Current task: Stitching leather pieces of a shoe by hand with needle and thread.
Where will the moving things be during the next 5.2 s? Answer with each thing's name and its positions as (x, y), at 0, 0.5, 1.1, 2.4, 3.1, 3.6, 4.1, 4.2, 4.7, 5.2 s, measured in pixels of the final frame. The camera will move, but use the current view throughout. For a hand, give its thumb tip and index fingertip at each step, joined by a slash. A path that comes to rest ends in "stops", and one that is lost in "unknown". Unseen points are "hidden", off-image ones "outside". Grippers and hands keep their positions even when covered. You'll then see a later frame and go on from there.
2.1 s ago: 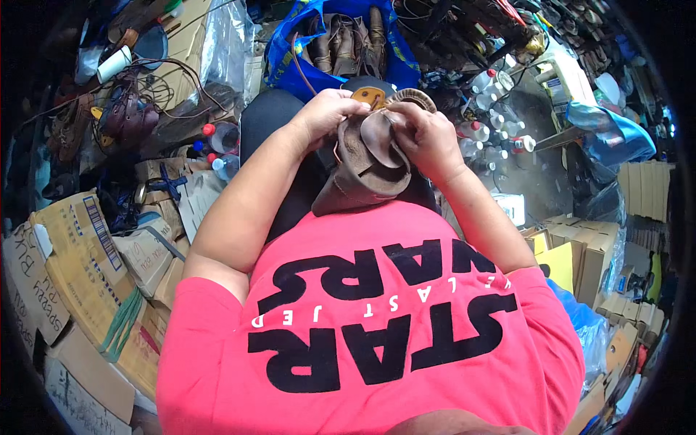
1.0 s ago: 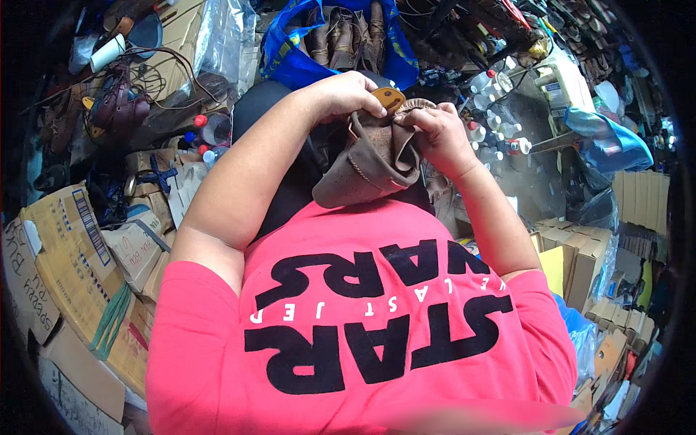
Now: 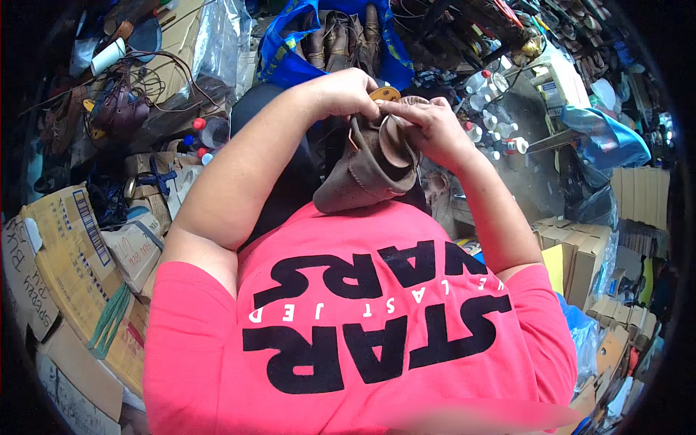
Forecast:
brown leather shoe upper: (374, 158) (371, 157) (378, 164) (412, 105) (406, 98) (395, 95) (390, 108) (366, 111) (366, 121) (367, 121)
sewing needle with thread: (390, 117) (387, 118) (393, 121) (416, 145) (413, 138) (412, 131) (407, 133) (394, 117) (401, 109) (408, 122)
left hand: (373, 120)/(379, 113) (368, 117)/(375, 114) (376, 122)/(384, 117) (392, 120)/(402, 99) (390, 112)/(393, 94) (381, 101)/(385, 85) (374, 97)/(384, 86) (352, 80)/(375, 72) (380, 109)/(395, 98) (388, 109)/(376, 73)
right hand: (406, 130)/(383, 110) (408, 131)/(391, 127) (406, 134)/(395, 126) (411, 111)/(404, 103) (409, 111)/(402, 102) (408, 107)/(411, 97) (401, 97)/(401, 87) (412, 121)/(406, 108) (411, 114)/(410, 107) (417, 124)/(417, 121)

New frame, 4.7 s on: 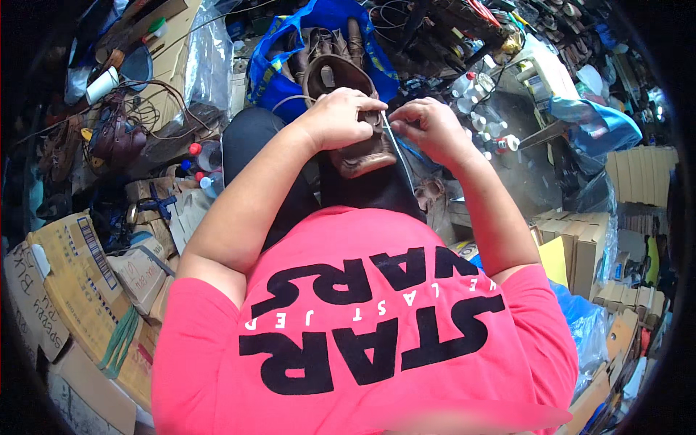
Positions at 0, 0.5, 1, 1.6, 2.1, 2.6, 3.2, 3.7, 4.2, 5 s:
brown leather shoe upper: (355, 136) (355, 136) (356, 136) (324, 124) (324, 121) (326, 124) (320, 116) (326, 112) (331, 132) (334, 121)
sewing needle with thread: (386, 122) (395, 133) (388, 134) (429, 111) (400, 146) (391, 150) (370, 80) (372, 159) (374, 116) (404, 111)
left hand: (366, 123)/(381, 111) (374, 123)/(360, 88) (375, 127)/(369, 115) (338, 133)/(336, 125) (337, 132)/(335, 124) (338, 120)/(324, 114) (338, 83)/(324, 91) (337, 85)/(326, 93) (345, 129)/(337, 114) (339, 136)/(321, 127)
right hand: (396, 126)/(395, 119) (404, 134)/(404, 131) (404, 140)/(401, 138) (548, 110)/(535, 100) (433, 151)/(441, 151) (485, 184)/(483, 186) (389, 54)/(370, 62) (385, 185)/(389, 179) (389, 105)/(390, 101) (438, 110)/(427, 98)

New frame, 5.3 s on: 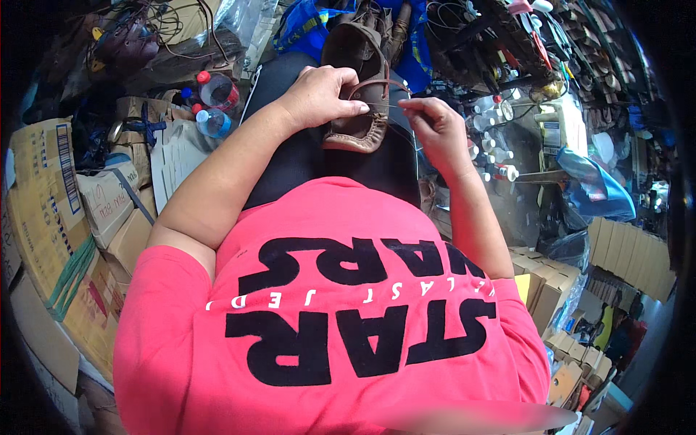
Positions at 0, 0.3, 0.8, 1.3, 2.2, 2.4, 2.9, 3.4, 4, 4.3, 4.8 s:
brown leather shoe upper: (363, 91) (364, 92) (364, 92) (378, 109) (394, 108) (393, 108) (391, 107) (359, 94) (363, 86) (363, 86) (352, 87)
sewing needle with thread: (391, 105) (393, 110) (394, 112) (414, 121) (429, 121) (427, 121) (423, 119) (377, 111) (381, 104) (387, 108) (287, 95)
left hand: (365, 109)/(348, 94) (364, 110)/(347, 95) (365, 110)/(351, 94) (393, 111)/(407, 105) (407, 109)/(421, 100) (407, 109)/(420, 100) (405, 107)/(418, 99) (365, 94)/(374, 82) (356, 104)/(362, 96) (349, 103)/(355, 99) (251, 97)/(251, 94)
right hand: (408, 111)/(402, 103) (407, 118)/(406, 110) (411, 122)/(405, 113) (419, 125)/(413, 118) (437, 123)/(424, 116) (431, 121)/(422, 115) (428, 118)/(420, 112) (383, 115)/(390, 112) (385, 110)/(393, 110) (366, 123)/(377, 75) (364, 118)/(361, 71)

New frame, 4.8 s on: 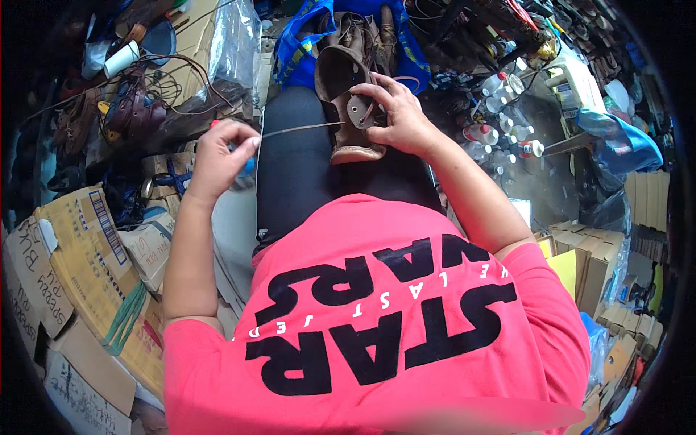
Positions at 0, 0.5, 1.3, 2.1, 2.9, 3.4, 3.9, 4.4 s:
sewing needle with thread: (291, 129) (226, 121) (372, 116) (379, 117) (381, 112) (460, 128) (379, 115) (375, 118)
left hand: (260, 140)/(259, 136) (120, 122)/(114, 128) (354, 122)/(359, 116) (367, 121)/(366, 104) (368, 120)/(357, 110) (368, 122)/(359, 109) (361, 118)/(359, 111) (354, 127)/(363, 101)
right hand: (370, 132)/(355, 89) (369, 132)/(351, 89) (396, 118)/(390, 89) (407, 119)/(405, 104) (395, 100)/(393, 104) (563, 122)/(559, 122) (399, 122)/(391, 113) (399, 122)/(393, 117)

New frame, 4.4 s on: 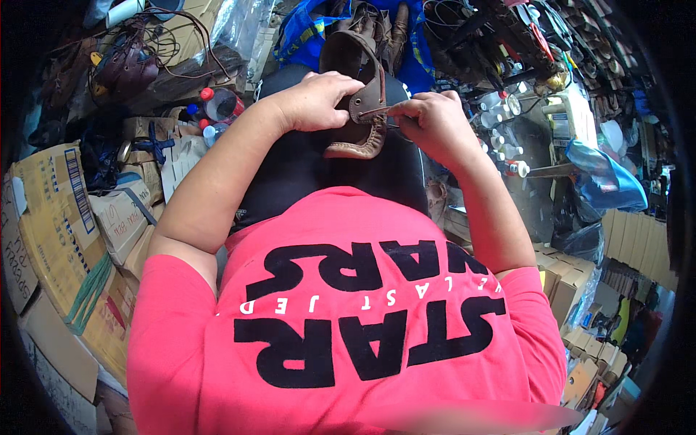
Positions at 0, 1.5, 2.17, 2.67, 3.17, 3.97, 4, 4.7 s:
brown leather shoe upper: (359, 98) (385, 114) (371, 110) (362, 90) (356, 95) (351, 98) (350, 98) (355, 100)
sewing needle with thread: (376, 112) (422, 124) (407, 119) (392, 108) (350, 112) (269, 83) (242, 82) (403, 122)
left hand: (353, 117)/(368, 93) (399, 113)/(407, 103) (386, 109)/(395, 102) (359, 106)/(364, 93) (339, 114)/(338, 111) (213, 47)/(224, 63) (157, 52)/(167, 68) (366, 113)/(351, 90)
right hand: (400, 121)/(395, 114) (422, 121)/(415, 118) (413, 122)/(417, 121) (384, 116)/(393, 77) (369, 124)/(360, 77) (365, 128)/(355, 81) (364, 127)/(353, 80) (419, 135)/(422, 129)

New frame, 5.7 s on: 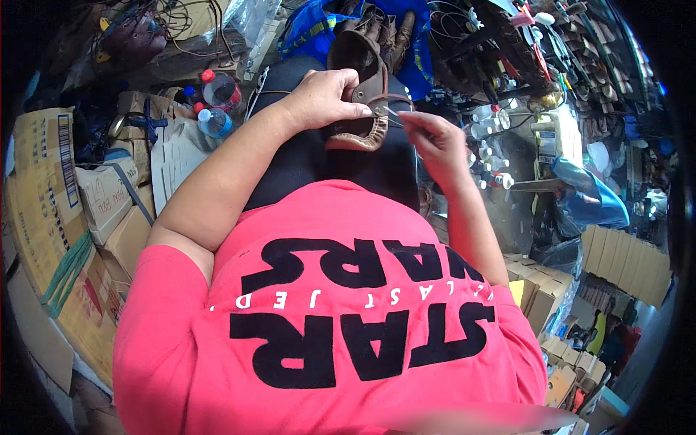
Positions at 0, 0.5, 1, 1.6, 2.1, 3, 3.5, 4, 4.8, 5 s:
brown leather shoe upper: (361, 94) (360, 94) (363, 96) (370, 93) (383, 96) (361, 125) stops
sewing needle with thread: (391, 112) (386, 115) (391, 113) (295, 86) (327, 63) (445, 140) (400, 142) (414, 111) (341, 128) (356, 125)
left hand: (367, 113)/(345, 98) (364, 117)/(364, 99) (358, 109)/(382, 102) (380, 107)/(381, 106) (237, 43)/(239, 41) (311, 130)/(301, 103) (373, 97)/(346, 89) (392, 109)/(397, 102) (306, 131)/(315, 100) (328, 130)/(308, 131)
right hand: (413, 129)/(407, 116) (404, 130)/(397, 118) (398, 123)/(394, 112) (384, 127)/(396, 81) (402, 121)/(410, 87) (555, 109)/(548, 86) (421, 185)/(417, 172) (432, 122)/(432, 114) (420, 171)/(422, 141) (412, 142)/(419, 143)

